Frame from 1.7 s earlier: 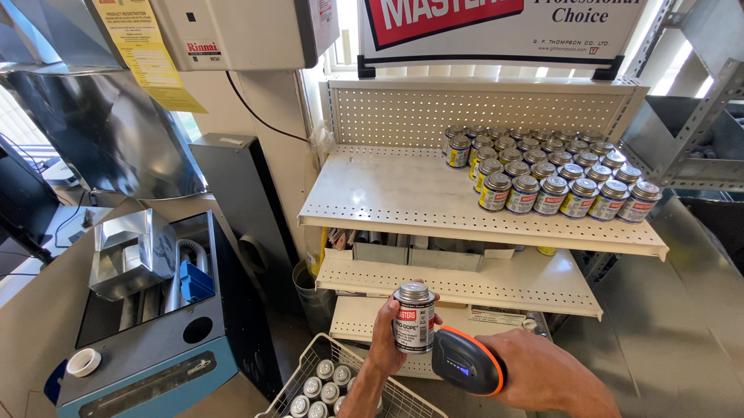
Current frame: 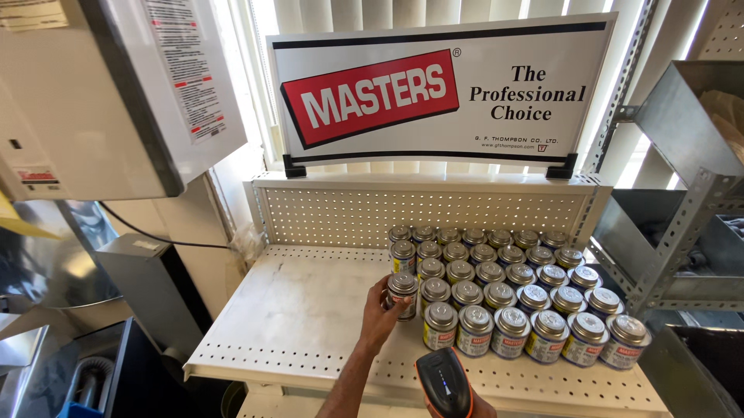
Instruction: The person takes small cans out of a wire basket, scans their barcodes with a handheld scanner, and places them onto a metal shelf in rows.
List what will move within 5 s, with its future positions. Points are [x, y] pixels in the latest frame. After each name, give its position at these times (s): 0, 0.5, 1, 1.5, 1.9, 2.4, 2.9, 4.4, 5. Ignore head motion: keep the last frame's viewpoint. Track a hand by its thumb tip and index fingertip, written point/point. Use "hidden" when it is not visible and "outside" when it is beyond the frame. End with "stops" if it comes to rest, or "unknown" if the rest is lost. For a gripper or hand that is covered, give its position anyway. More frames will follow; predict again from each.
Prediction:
black and orange barcode scanner: hidden hidden [440, 365] outside outside outside outside outside outside
small labeled metal can: [402, 295] [404, 281] [403, 278] [397, 274] stops
left hand: [408, 297]/[391, 275] [411, 283]/[393, 264] [411, 288]/[386, 266] [383, 378]/[367, 343] outside outside outside outside outside

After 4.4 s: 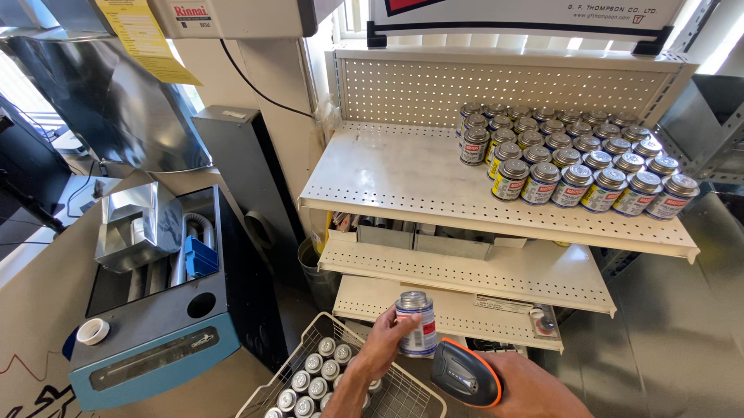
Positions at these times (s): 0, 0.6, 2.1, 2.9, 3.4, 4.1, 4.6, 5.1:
black and orange barcode scanner: [465, 373] [462, 366] [510, 220] [510, 210] [505, 210] [452, 310] outside outside
small labeled metal can: [415, 324] [414, 329] [483, 178] [478, 160] [471, 159] stops
left hand: [415, 319]/[421, 303] [412, 319]/[410, 299] [494, 176]/[476, 158] [492, 166]/[469, 147] [491, 174]/[460, 151] [434, 316]/[417, 289] outside outside
right hand: [466, 402]/[459, 388] [475, 394]/[470, 377] [494, 231]/[502, 224] [494, 215]/[508, 203] [491, 219]/[497, 216] [434, 320]/[439, 331] outside outside

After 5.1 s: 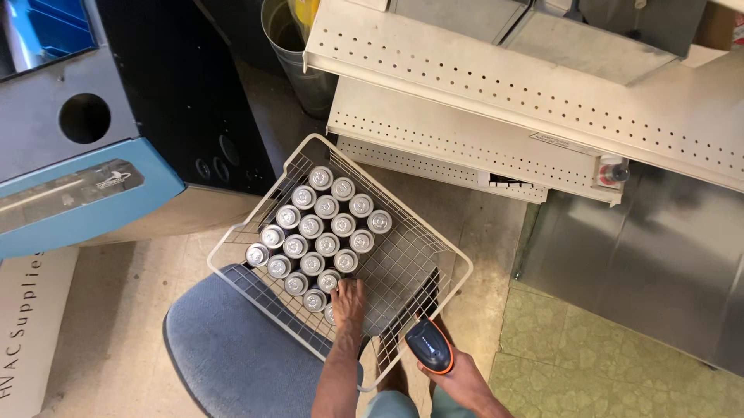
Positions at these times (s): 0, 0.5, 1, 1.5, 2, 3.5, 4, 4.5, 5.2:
black and orange barcode scanner: [429, 346] [480, 335] outside outside outside hidden hidden outside [494, 255]
small labeled metal can: [374, 295] [405, 290] [606, 320] [701, 368] [666, 358] outside outside outside outside
left hand: [348, 319]/[358, 280] [406, 311]/[383, 259] [622, 339]/[578, 179] outside/[728, 197] outside/[692, 199] outside outside outside [469, 266]/[441, 223]
right hand: [420, 367]/[427, 351] [469, 364]/[470, 339] outside outside outside unknown

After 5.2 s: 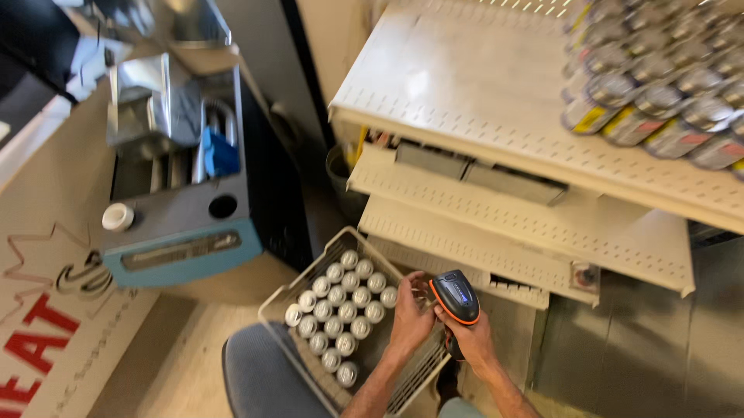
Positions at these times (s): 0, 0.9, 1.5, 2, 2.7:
black and orange barcode scanner: [455, 297] [417, 414] [417, 379] [472, 381] [491, 396]
small labeled metal can: [346, 374] [345, 371] [349, 340] [406, 329] [435, 341]
left hand: [438, 301]/[423, 276] [362, 376]/[337, 380] [354, 338]/[355, 319] [411, 319]/[411, 284] [437, 318]/[433, 283]
right hand: [436, 311]/[443, 321] outside [405, 401]/[411, 386] [460, 415]/[461, 396] outside/[479, 403]

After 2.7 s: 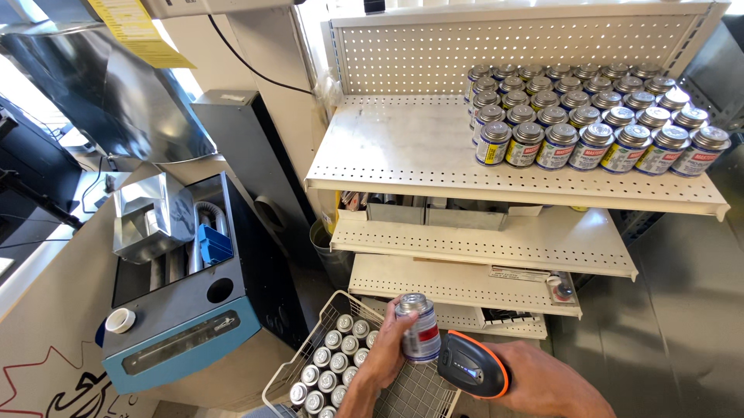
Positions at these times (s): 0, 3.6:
black and orange barcode scanner: [472, 365] [509, 190]
small labeled metal can: [417, 329] [460, 80]
left hand: [418, 317]/[413, 298] [469, 101]/[439, 91]
right hand: [473, 393]/[466, 375] [491, 206]/[506, 191]

